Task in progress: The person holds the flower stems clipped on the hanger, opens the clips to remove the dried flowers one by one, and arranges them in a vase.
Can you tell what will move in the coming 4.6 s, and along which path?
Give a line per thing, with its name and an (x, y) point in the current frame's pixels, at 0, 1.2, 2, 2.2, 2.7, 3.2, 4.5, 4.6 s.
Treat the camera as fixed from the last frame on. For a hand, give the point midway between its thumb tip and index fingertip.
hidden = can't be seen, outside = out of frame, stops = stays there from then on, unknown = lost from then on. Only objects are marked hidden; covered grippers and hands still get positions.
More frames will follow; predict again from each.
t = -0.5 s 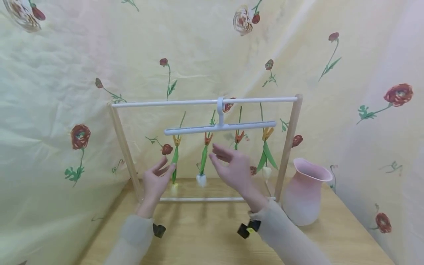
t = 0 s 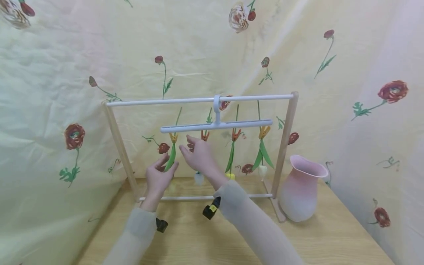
cream tulip: (172, 155) (171, 158) (137, 212) (141, 217) (170, 221) (173, 217) (197, 211) (198, 210)
left hand: (179, 157) (178, 162) (138, 219) (140, 224) (169, 223) (173, 219) (198, 213) (199, 213)
right hand: (190, 140) (176, 135) (177, 138) (178, 138) (177, 139) (185, 148) (218, 212) (219, 211)

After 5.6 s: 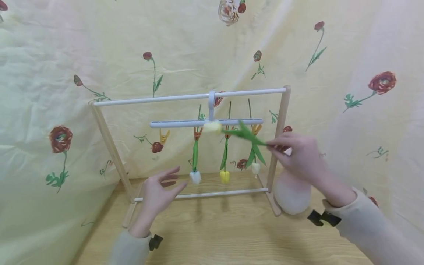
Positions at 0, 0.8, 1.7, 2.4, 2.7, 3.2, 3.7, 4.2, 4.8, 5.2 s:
cream tulip: (252, 138) (331, 95) (301, 132) (295, 138) (291, 148) (291, 149) stops
left hand: (191, 176) (200, 164) (204, 158) stops
right hand: (275, 148) (332, 110) (309, 147) (303, 154) (307, 153) (284, 140) (240, 138) (220, 139) (209, 135) (203, 135)

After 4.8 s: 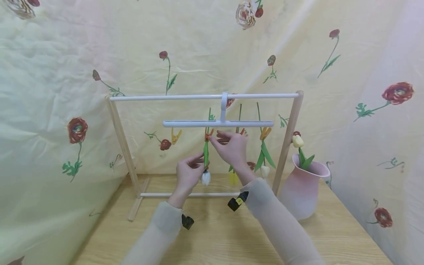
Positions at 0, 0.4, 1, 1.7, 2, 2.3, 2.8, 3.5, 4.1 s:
bluish-white tulip: (206, 155) (206, 155) (206, 156) (203, 162) (197, 171) (186, 183) (187, 215) (202, 215) (204, 215)
left hand: (214, 158) (214, 159) (214, 159) (209, 165) (201, 177) (189, 193) (185, 217) (198, 216) (200, 216)

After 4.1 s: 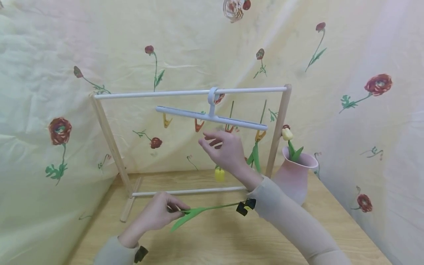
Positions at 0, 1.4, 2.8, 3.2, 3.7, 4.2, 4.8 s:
bluish-white tulip: (197, 211) (197, 207) (202, 204) (220, 181) (258, 120) (295, 103) (304, 113)
left hand: (193, 213) (194, 209) (200, 205) (201, 194) (208, 191) (211, 180) (217, 173)
right hand: (208, 138) (206, 189) (219, 204) (235, 181) (274, 129) (306, 114) (312, 123)

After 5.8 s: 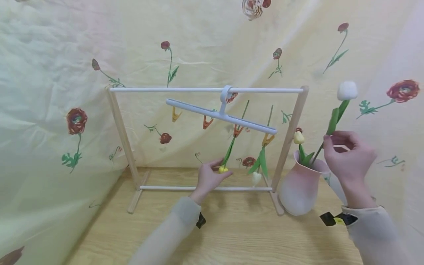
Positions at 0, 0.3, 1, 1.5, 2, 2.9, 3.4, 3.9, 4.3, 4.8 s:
bluish-white tulip: (334, 121) (323, 135) (306, 152) stops
yellow tulip: (229, 151) (229, 151) (231, 151) (232, 152) (233, 154) (236, 156) (238, 157) (237, 160) (227, 180) (219, 195)
left hand: (235, 165) (235, 163) (234, 161) (237, 163) (240, 165) (244, 167) (245, 168) (243, 172) (228, 188) (212, 199)
right hand: (337, 135) (326, 146) (329, 151) (285, 144) (253, 141) (246, 130) (247, 130) (248, 130) (247, 133) (245, 144)

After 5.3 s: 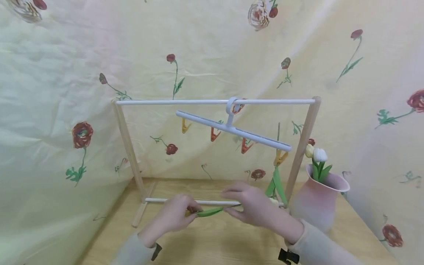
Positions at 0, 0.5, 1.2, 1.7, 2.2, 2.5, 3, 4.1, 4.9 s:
yellow tulip: (213, 211) (201, 215) (220, 178) (318, 110) (346, 114) (346, 120) (344, 132) (329, 149) (327, 156)
left hand: (207, 215) (198, 216) (199, 194) (220, 200) (231, 202) (239, 198) (250, 189) (269, 177) (278, 178)
right hand: (230, 202) (215, 216) (235, 181) (325, 118) (354, 118) (354, 125) (353, 138) (337, 156) (334, 166)

